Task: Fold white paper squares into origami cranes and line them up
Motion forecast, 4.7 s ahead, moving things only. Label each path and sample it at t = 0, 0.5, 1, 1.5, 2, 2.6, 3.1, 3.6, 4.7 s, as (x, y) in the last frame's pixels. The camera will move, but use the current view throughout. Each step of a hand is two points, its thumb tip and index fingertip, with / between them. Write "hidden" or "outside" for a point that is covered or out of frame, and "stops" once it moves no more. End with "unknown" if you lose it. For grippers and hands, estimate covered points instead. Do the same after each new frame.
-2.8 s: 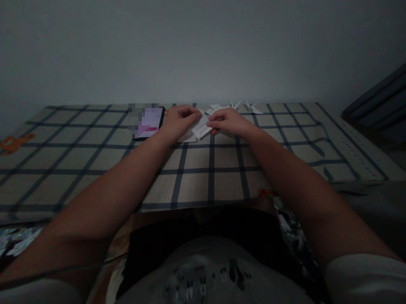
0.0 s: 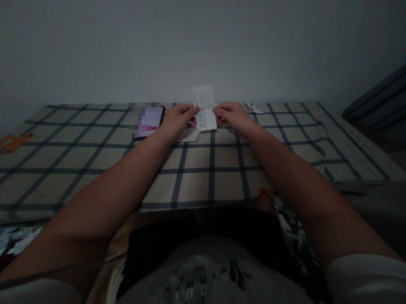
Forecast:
folded white printed paper: (204, 108) (205, 115) (206, 116) (204, 116) (202, 113) (199, 102) (208, 104) (207, 105) (199, 100)
left hand: (199, 109)/(197, 115) (200, 116)/(195, 110) (205, 109)/(199, 103) (200, 102)/(193, 109) (198, 115)/(197, 104) (191, 114)/(191, 104) (193, 94)/(201, 104) (206, 113)/(199, 101) (200, 109)/(198, 108)
right hand: (210, 110)/(212, 115) (207, 112)/(213, 118) (202, 119)/(209, 122) (204, 116)/(208, 110) (216, 108)/(216, 92) (217, 108)/(211, 107) (213, 103)/(222, 111) (213, 104)/(220, 111) (211, 105)/(214, 90)

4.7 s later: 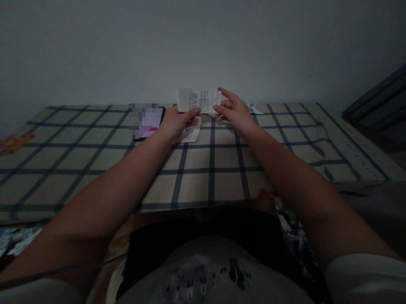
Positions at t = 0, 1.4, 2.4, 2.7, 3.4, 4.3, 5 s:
folded white printed paper: (199, 101) (206, 96) (207, 103) (206, 105) (204, 100) (206, 111) (207, 103)
left hand: (200, 110)/(198, 109) (193, 94)/(193, 108) (201, 111)/(199, 114) (201, 112)/(199, 115) (202, 110)/(198, 113) (202, 123)/(201, 122) (204, 111)/(198, 113)
right hand: (211, 105)/(214, 91) (210, 106)/(213, 112) (210, 110)/(216, 113) (211, 112)/(216, 115) (208, 108)/(214, 112) (206, 117)/(211, 118) (207, 109)/(213, 114)

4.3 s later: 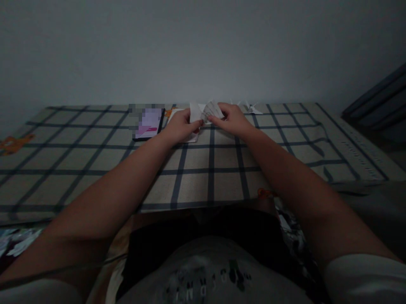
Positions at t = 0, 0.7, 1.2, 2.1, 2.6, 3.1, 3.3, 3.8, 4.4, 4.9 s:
folded white printed paper: (206, 111) (206, 103) (206, 102) (205, 102) (205, 104) (205, 104) (207, 105) (206, 109) (205, 105) (201, 102)
left hand: (201, 124)/(201, 122) (203, 112)/(197, 113) (204, 112)/(199, 117) (205, 112)/(200, 119) (205, 114)/(201, 120) (204, 116)/(202, 119) (205, 118)/(203, 120) (204, 121)/(200, 124) (204, 118)/(201, 120) (207, 117)/(205, 116)
right hand: (206, 118)/(210, 119) (207, 109)/(212, 115) (207, 112)/(210, 114) (205, 116)/(208, 118) (207, 117)/(210, 120) (207, 116)/(210, 120) (207, 117)/(208, 119) (209, 123)/(207, 120) (206, 118)/(207, 117) (204, 113)/(208, 115)

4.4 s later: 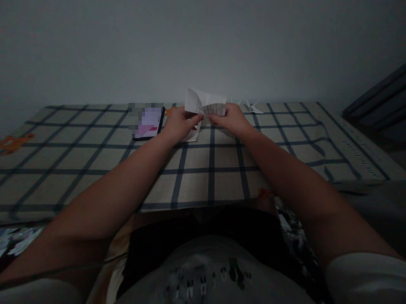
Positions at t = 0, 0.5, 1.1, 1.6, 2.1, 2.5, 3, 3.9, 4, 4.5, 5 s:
folded white printed paper: (205, 104) (201, 101) (201, 108) (204, 104) (201, 105) (201, 108) (205, 113) (209, 121) (209, 121) (211, 119) (213, 120)
left hand: (204, 117)/(201, 119) (207, 116)/(205, 115) (206, 121)/(203, 119) (205, 118)/(206, 108) (206, 112)/(202, 111) (207, 113)/(203, 114) (205, 117)/(204, 117) (202, 128)/(206, 123) (203, 128)/(207, 121) (211, 120)/(206, 121) (209, 120)/(204, 124)
right hand: (206, 117)/(208, 116) (204, 112)/(209, 114) (205, 116)/(207, 119) (208, 115)/(211, 117) (204, 117)/(208, 115) (203, 114)/(204, 111) (211, 102)/(208, 101) (210, 116)/(209, 114) (210, 115)/(210, 114) (208, 112)/(212, 112) (209, 108)/(212, 112)

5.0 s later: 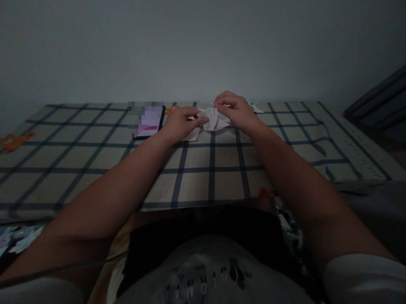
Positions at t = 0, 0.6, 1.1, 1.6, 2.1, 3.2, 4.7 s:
folded white printed paper: (214, 119) (215, 121) (215, 120) (216, 120) (216, 121) (212, 118) (204, 107)
left hand: (210, 120)/(205, 123) (209, 121)/(207, 120) (208, 120)/(205, 120) (208, 117)/(206, 118) (209, 119)/(208, 120) (205, 114)/(203, 116) (205, 111)/(201, 106)
right hand: (209, 107)/(213, 111) (210, 114)/(214, 114) (210, 118)/(214, 117) (212, 122)/(214, 118) (211, 124)/(212, 120) (210, 121)/(212, 117) (204, 122)/(206, 107)

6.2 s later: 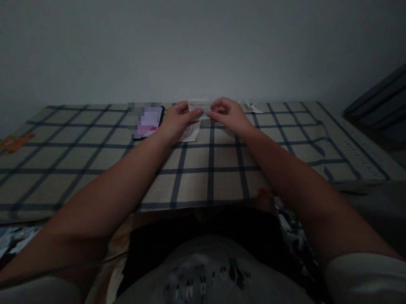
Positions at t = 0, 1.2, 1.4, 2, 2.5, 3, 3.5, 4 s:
folded white printed paper: (200, 108) (200, 115) (200, 115) (204, 116) (201, 115) (200, 118) (200, 117) (201, 113)
left hand: (205, 110)/(201, 107) (204, 109)/(199, 113) (202, 107)/(197, 110) (202, 114)/(197, 113) (203, 113)/(199, 115) (206, 120)/(202, 121) (206, 120)/(202, 121) (201, 112)/(197, 118)
right hand: (204, 113)/(208, 110) (205, 113)/(208, 116) (205, 114)/(208, 117) (207, 110)/(208, 112) (206, 115)/(209, 121) (205, 118)/(213, 126) (203, 117)/(212, 124) (207, 110)/(215, 119)

